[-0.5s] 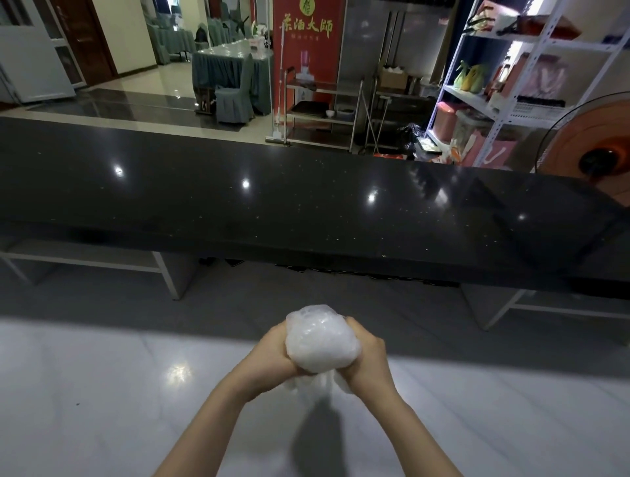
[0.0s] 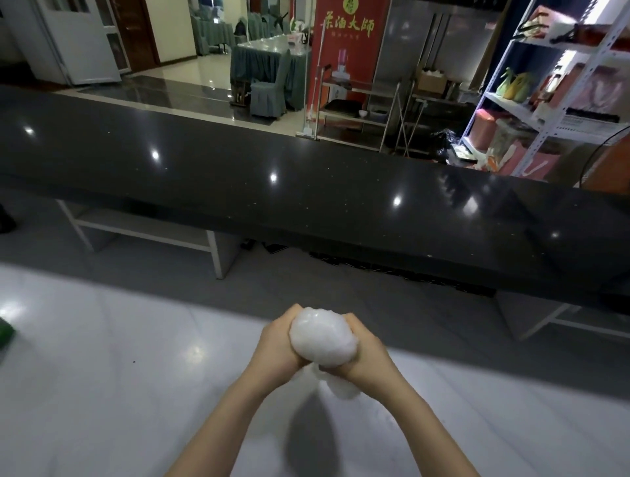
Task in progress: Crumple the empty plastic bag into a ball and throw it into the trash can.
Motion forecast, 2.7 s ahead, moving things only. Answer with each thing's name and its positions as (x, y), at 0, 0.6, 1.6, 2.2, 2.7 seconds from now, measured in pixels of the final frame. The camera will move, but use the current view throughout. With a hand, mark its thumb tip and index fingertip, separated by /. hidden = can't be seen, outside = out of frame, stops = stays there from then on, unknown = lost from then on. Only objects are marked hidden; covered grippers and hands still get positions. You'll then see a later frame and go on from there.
translucent white plastic bag: (323, 338) (169, 392) hidden hidden hidden
left hand: (318, 343)/(313, 331) (185, 400)/(189, 371) unknown
right hand: (318, 362)/(322, 336) (170, 363)/(185, 376) unknown

